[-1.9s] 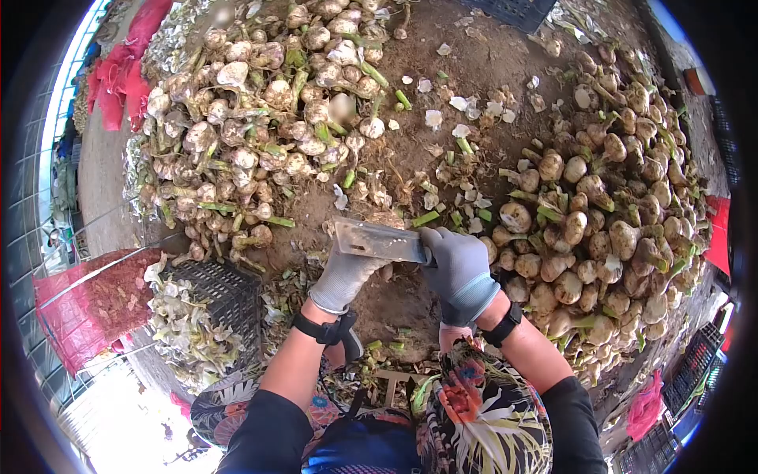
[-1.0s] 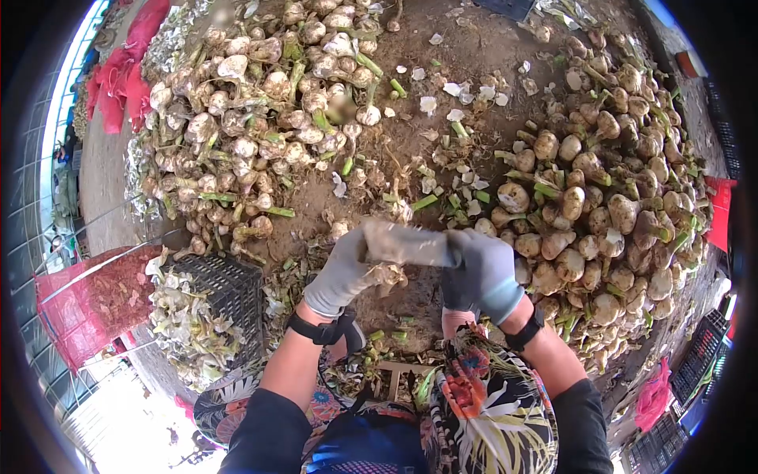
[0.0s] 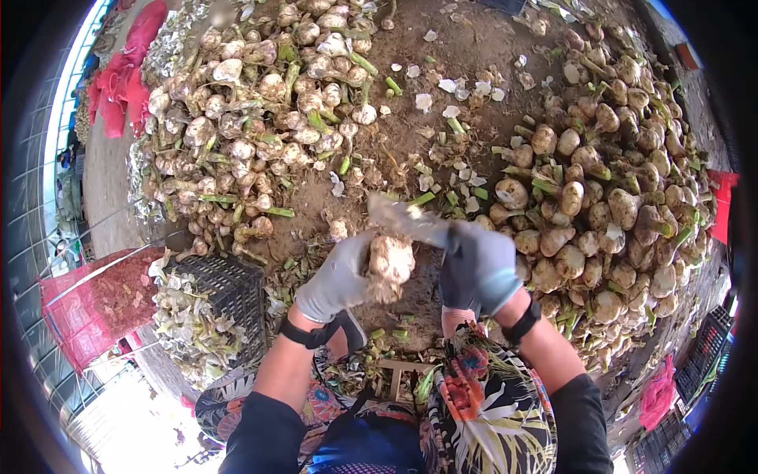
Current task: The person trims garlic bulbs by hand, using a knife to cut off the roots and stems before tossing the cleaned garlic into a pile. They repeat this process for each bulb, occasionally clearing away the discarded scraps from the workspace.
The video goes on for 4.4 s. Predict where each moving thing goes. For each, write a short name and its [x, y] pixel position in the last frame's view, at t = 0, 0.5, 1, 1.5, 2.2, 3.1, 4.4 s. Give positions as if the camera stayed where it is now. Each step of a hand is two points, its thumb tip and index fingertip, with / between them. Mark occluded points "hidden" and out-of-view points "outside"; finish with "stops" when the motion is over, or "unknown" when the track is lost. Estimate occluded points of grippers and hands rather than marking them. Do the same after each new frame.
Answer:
steel cleaver: [411, 222] [414, 231] [445, 213] [444, 205] [442, 176] [393, 262] hidden
garlic bulb: [391, 260] [390, 248] [397, 252] [589, 247] hidden hidden hidden
garlic bulb: [339, 229] [339, 229] [339, 229] [339, 229] [390, 229] [399, 231] [508, 245]
left hand: [400, 297]/[402, 232] [397, 272]/[390, 224] [416, 273]/[402, 238] [541, 303]/[588, 272] [408, 254]/[397, 215] [393, 276]/[388, 210] [491, 301]/[527, 290]
right hand: [454, 250]/[457, 243] [458, 257]/[458, 249] [454, 251]/[458, 235] [444, 250]/[443, 247] [413, 226]/[409, 215] [442, 261]/[434, 239] [453, 265]/[453, 255]

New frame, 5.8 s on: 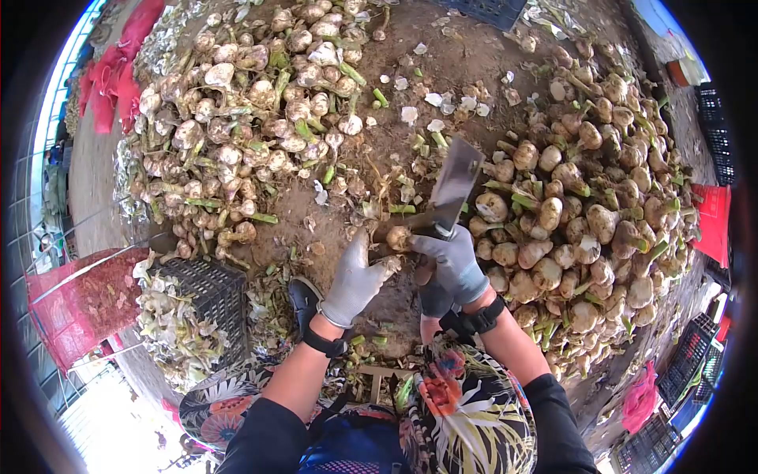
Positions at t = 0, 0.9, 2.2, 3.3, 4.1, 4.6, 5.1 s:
steel cleaver: [455, 184] [445, 204] [465, 111] [464, 171] [433, 186] [424, 192] [363, 235]
small garlic bulb: [399, 238] [371, 212] hidden hidden hidden hidden hidden
large garlic bulb: hidden hidden [399, 169] [395, 237] [615, 207] hidden hidden
garlic bulb: hidden hidden hidden [297, 190] [297, 190] [323, 192] [367, 204]
left hand: [398, 259]/[389, 222] [377, 223]/[375, 209] [399, 193]/[394, 145] [403, 251]/[406, 213] [513, 231]/[515, 158] [332, 213]/[325, 189] [361, 249]/[350, 202]
right hand: [413, 242]/[407, 224] [424, 251]/[422, 241] [419, 160]/[415, 157] [443, 209]/[437, 205] [437, 224]/[433, 221] [414, 221]/[418, 212] [414, 246]/[409, 226]

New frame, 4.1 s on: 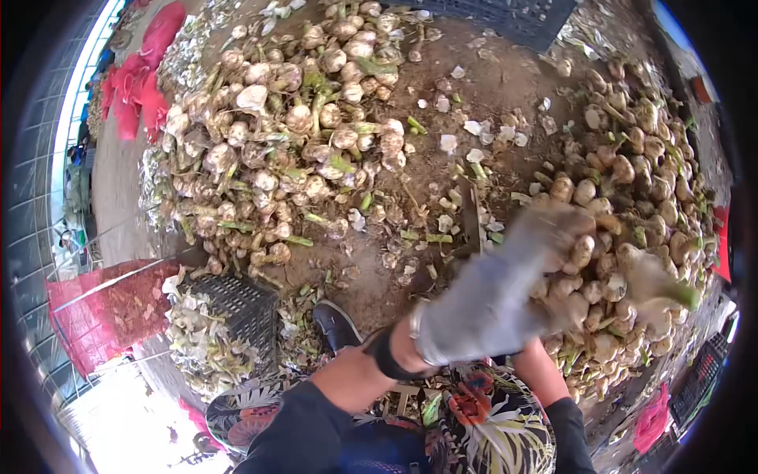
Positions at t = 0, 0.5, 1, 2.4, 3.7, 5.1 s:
steel cleaver: [471, 219] [465, 228] [405, 272] [471, 218] [421, 253] [550, 212]
garlic bulb: [338, 228] [364, 225] [414, 249] [608, 266] hidden hidden
garlic bulb: [392, 142] [392, 142] [392, 142] [392, 142] [438, 227] hidden
left hand: [553, 292]/[565, 227] [371, 243]/[364, 217] [404, 287]/[391, 236] [549, 277]/[582, 239] [433, 264]/[424, 223] [464, 198]/[481, 178]
right hand: [474, 257]/[471, 254] [454, 257]/[458, 247] [453, 283]/[450, 264] [459, 259]/[464, 252] [469, 265]/[466, 244] [505, 245]/[504, 238]

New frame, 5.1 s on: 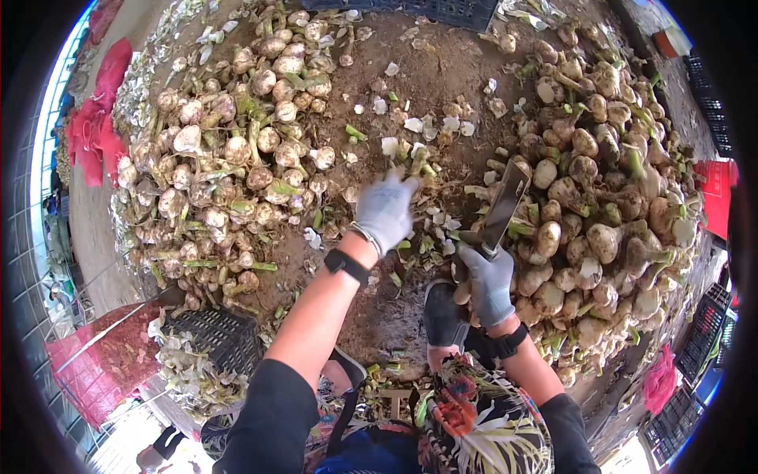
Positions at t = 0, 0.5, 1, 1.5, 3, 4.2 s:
steel cleaver: [506, 204] [497, 181] [385, 269] [425, 237] [374, 252] [406, 229]
garlic bulb: [400, 181] [428, 220] [401, 243] [397, 281] hidden hidden
long-stemmed garlic bulb: [352, 193] [352, 193] [352, 193] [352, 193] [382, 228] [456, 252]
left hand: [410, 204]/[425, 180] [433, 244]/[426, 209] [396, 279]/[381, 227] [411, 300]/[402, 261] [378, 257]/[369, 226] [454, 299]/[477, 281]
right hand: [459, 247]/[459, 239] [452, 223]/[443, 214] [443, 279]/[440, 262] [447, 270]/[446, 259] [423, 262]/[419, 244] [421, 282]/[417, 278]

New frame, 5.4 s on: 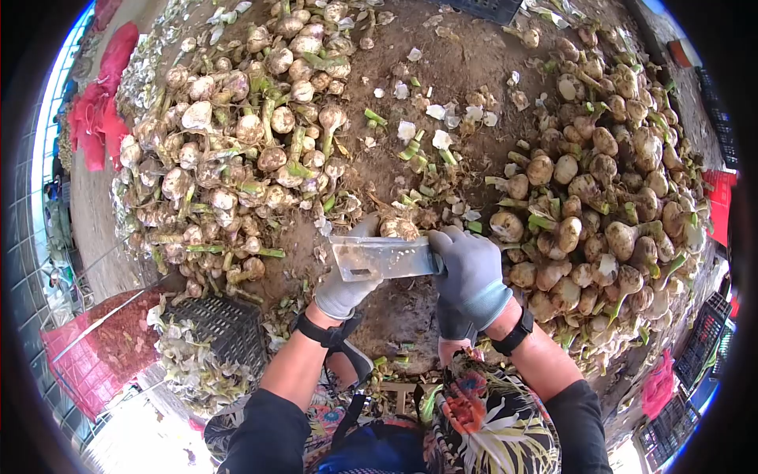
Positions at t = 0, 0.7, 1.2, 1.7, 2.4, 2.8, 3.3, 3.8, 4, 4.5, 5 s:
steel cleaver: [384, 257] [443, 208] [469, 154] [458, 165] [389, 253] [424, 210] [456, 210] [443, 187] [431, 187] [478, 187] [389, 274]
garlic bulb: [398, 230] [551, 251] hidden hidden hidden hidden hidden hidden hidden hidden hidden
garlic bulb: [333, 117] [333, 117] [349, 120] [401, 193] [389, 229] [397, 267] [605, 263] hidden hidden hidden hidden
small garlic bulb: hidden hidden hidden hidden hidden hidden hidden hidden hidden [416, 260] [408, 248]
left hand: [391, 268]/[376, 217] [512, 294]/[542, 269] [361, 130]/[340, 125] [423, 216]/[412, 189] [398, 269]/[377, 218] [409, 283]/[402, 261] [524, 273]/[551, 217] [402, 248]/[395, 221] [411, 265]/[404, 243] [421, 274]/[416, 251] [388, 276]/[384, 253]
right hand: [441, 259]/[434, 243] [440, 255]/[437, 247] [444, 210]/[442, 202] [431, 214]/[434, 190] [430, 256]/[423, 238] [433, 257]/[432, 244] [448, 263]/[444, 253] [415, 234]/[416, 212] [409, 239]/[413, 219] [436, 230]/[432, 234] [433, 282]/[432, 266]

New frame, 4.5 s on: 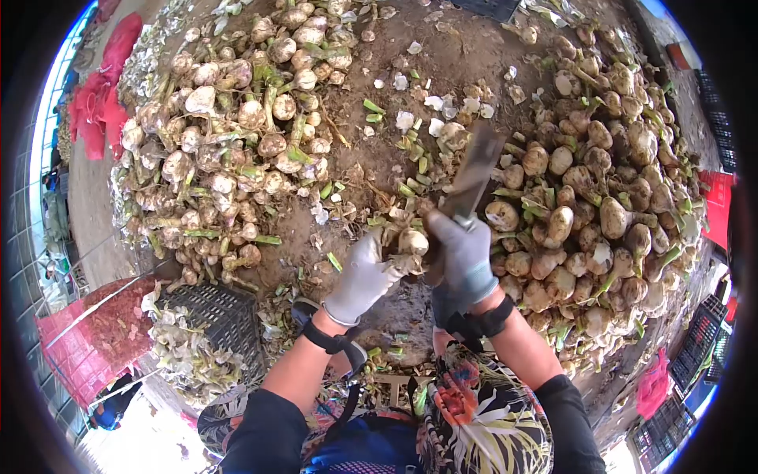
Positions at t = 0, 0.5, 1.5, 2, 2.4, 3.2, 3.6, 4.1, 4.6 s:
steel cleaver: [474, 172] [385, 256] [455, 186] [429, 203] [450, 178] [374, 256] [380, 250] [417, 211] [462, 204]
small garlic bulb: [412, 243] [404, 233] [399, 252] [481, 222] hidden hidden hidden hidden hidden
green-stemmed garlic bulb: hidden hidden hidden hidden [321, 164] [392, 226] [390, 228] [394, 260] hidden
left hand: [417, 256]/[412, 234] [384, 260]/[380, 237] [374, 244]/[384, 226] [462, 274]/[469, 225] [323, 195]/[324, 167] [393, 262]/[380, 217] [380, 264]/[371, 224] [399, 278]/[398, 261] [435, 199]/[430, 170]
right hand: [432, 213]/[428, 217] [429, 266]/[427, 249] [417, 249]/[410, 241] [441, 247]/[432, 239] [432, 228]/[430, 222] [432, 262]/[422, 238] [431, 257]/[424, 235] [429, 250]/[429, 233] [446, 246]/[446, 240]

